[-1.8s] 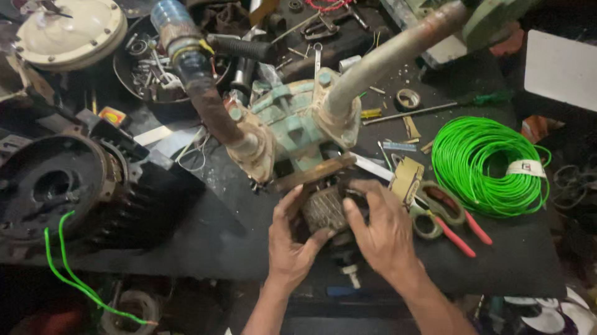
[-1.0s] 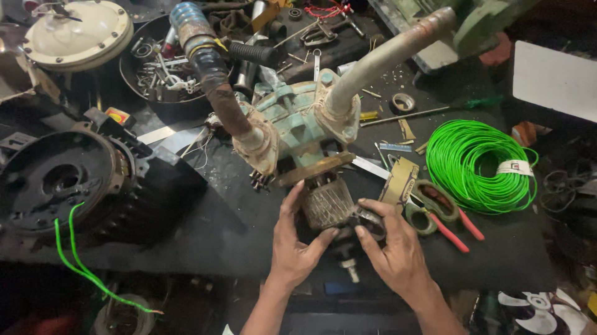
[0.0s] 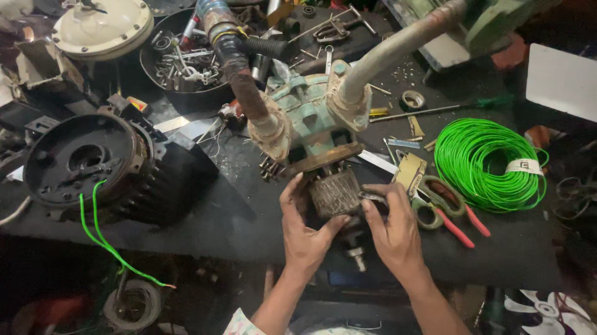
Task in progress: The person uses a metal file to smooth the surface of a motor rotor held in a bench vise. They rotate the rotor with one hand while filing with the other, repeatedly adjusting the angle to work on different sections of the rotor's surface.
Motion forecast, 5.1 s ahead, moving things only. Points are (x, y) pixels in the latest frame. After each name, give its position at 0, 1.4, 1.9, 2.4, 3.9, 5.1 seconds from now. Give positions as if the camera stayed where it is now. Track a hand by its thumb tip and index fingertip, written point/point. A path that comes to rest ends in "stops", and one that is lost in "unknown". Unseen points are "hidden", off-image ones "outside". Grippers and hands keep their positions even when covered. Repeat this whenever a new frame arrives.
small metal ring scraping tool: (374, 200) (372, 211) (365, 209) (362, 194) (371, 192) (367, 180)
right hand: (368, 207)/(372, 194) (363, 209)/(371, 190) (358, 211)/(362, 190) (357, 208)/(364, 190) (363, 196)/(369, 183) (360, 185)/(364, 172)

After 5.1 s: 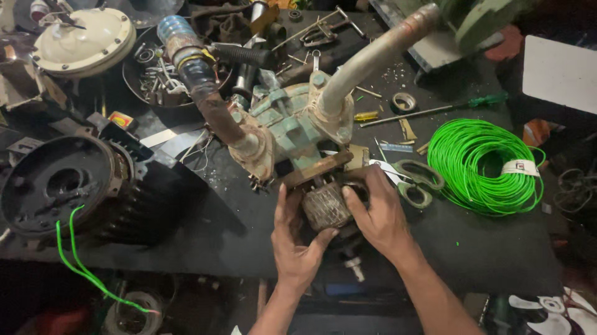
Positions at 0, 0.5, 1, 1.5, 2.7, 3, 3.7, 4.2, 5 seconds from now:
small metal ring scraping tool: (356, 191) (363, 201) (363, 209) (358, 195) (383, 212) (382, 213) (377, 212) (371, 216) (358, 215)
left hand: (337, 231)/(283, 185) (336, 231)/(284, 185) (338, 229)/(283, 184) (338, 230)/(283, 184) (334, 231)/(269, 188) (339, 231)/(271, 187) (339, 232)/(271, 185) (339, 231)/(270, 184) (335, 232)/(265, 185)
right hand: (349, 196)/(354, 183) (348, 199)/(360, 183) (347, 198)/(352, 185) (347, 195)/(352, 182) (368, 219)/(373, 200) (366, 215)/(371, 197) (363, 218)/(372, 201) (358, 224)/(370, 206) (349, 227)/(359, 208)

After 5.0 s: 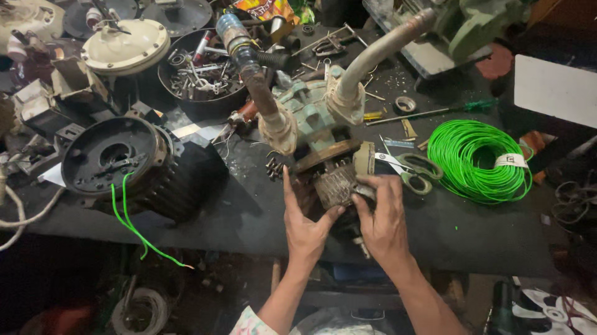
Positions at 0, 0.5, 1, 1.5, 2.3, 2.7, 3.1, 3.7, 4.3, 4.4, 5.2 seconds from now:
small metal ring scraping tool: (365, 192) (363, 195) (364, 207) (362, 179) (368, 184) (359, 177) (385, 184) (373, 185) (368, 191) (358, 178) (362, 205)
left hand: (344, 209)/(284, 167) (345, 212)/(286, 170) (347, 214)/(289, 167) (357, 206)/(289, 170) (356, 208)/(288, 165) (356, 209)/(292, 168) (359, 208)/(291, 167) (354, 207)/(289, 168) (353, 205)/(291, 167) (352, 208)/(290, 168) (323, 215)/(293, 166)
right hand: (357, 202)/(366, 186) (356, 201)/(361, 182) (354, 200)/(359, 179) (357, 191)/(363, 175) (360, 186)/(365, 169) (354, 189)/(360, 171) (372, 184)/(385, 162) (362, 185)/(369, 165) (357, 189)/(363, 171) (355, 190)/(361, 174) (352, 198)/(357, 181)

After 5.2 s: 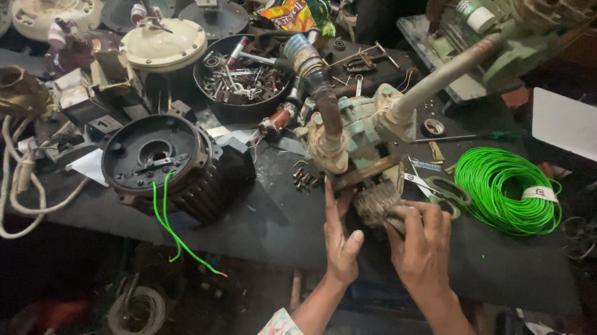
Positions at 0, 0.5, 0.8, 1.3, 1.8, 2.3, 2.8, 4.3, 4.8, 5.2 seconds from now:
cylindrical motor rotor on pump shaft: (376, 203) (376, 203) (376, 203) (376, 201) (378, 202) (372, 208) (382, 203) (398, 198) (390, 195) (388, 195)
small metal ring scraping tool: (396, 221) (389, 204) (386, 203) (393, 199) (398, 218) (386, 201) (460, 239) (429, 214) (422, 204) (420, 212)
left hand: (363, 230)/(326, 176) (353, 233)/(332, 178) (351, 232)/(332, 177) (354, 235)/(334, 179) (353, 234)/(333, 175) (368, 230)/(331, 178) (375, 221)/(318, 184) (402, 220)/(360, 176) (398, 217)/(350, 172) (394, 216)/(347, 172)
right hand: (384, 214)/(391, 197) (387, 218)/(391, 198) (388, 222)/(387, 200) (388, 220)/(389, 202) (380, 217)/(386, 203) (381, 207)/(387, 190) (446, 238)/(457, 222) (416, 214)/(431, 194) (411, 205)/(421, 193) (407, 206)/(417, 195)

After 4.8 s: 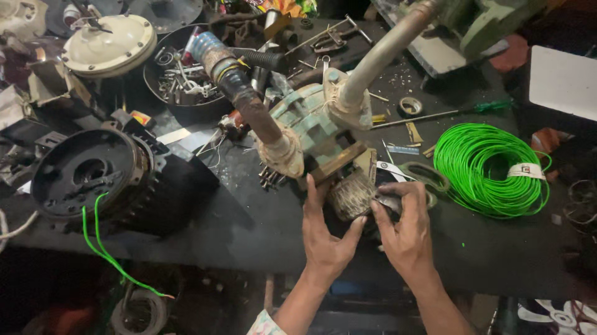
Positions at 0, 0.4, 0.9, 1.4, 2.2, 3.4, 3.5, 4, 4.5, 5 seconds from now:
cylindrical motor rotor on pump shaft: (352, 196) (350, 196) (350, 199) (350, 200) (348, 200) (342, 200) (346, 202) (341, 206) (345, 201) (340, 206)
small metal ring scraping tool: (388, 203) (387, 210) (384, 215) (383, 216) (374, 205) (362, 191) (374, 212) (361, 200) (366, 215) (357, 197)
left hand: (363, 218)/(306, 175) (360, 217)/(304, 175) (361, 217)/(303, 175) (361, 219)/(306, 176) (355, 220)/(304, 178) (347, 230)/(302, 181) (346, 228)/(302, 179) (345, 233)/(301, 182) (345, 229)/(301, 179) (345, 234)/(301, 182)
right hand: (376, 204)/(387, 191) (373, 205)/(384, 193) (371, 207)/(381, 193) (369, 211)/(380, 197) (364, 205)/(369, 187) (363, 204)/(366, 186) (362, 207)/(365, 188) (360, 211)/(362, 194) (355, 207)/(357, 190) (357, 212)/(359, 195)

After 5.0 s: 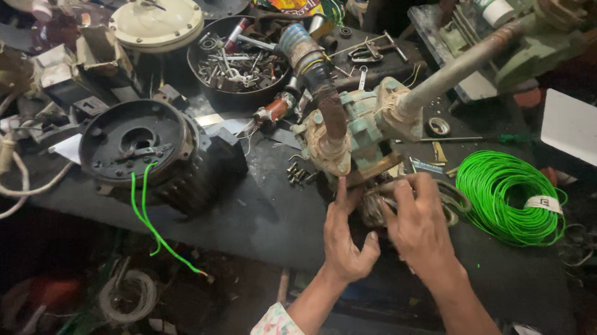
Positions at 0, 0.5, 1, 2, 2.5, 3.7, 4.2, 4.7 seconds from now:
small metal ring scraping tool: (390, 202) (389, 215) (414, 211) (415, 208) (408, 209) (405, 202) (396, 199) (401, 199)
right hand: (387, 217)/(393, 200) (384, 213)/(389, 192) (396, 207)/(409, 192) (402, 210)/(411, 191) (395, 212)/(415, 192) (394, 202)/(400, 191) (385, 213)/(383, 205) (393, 207)/(386, 197)

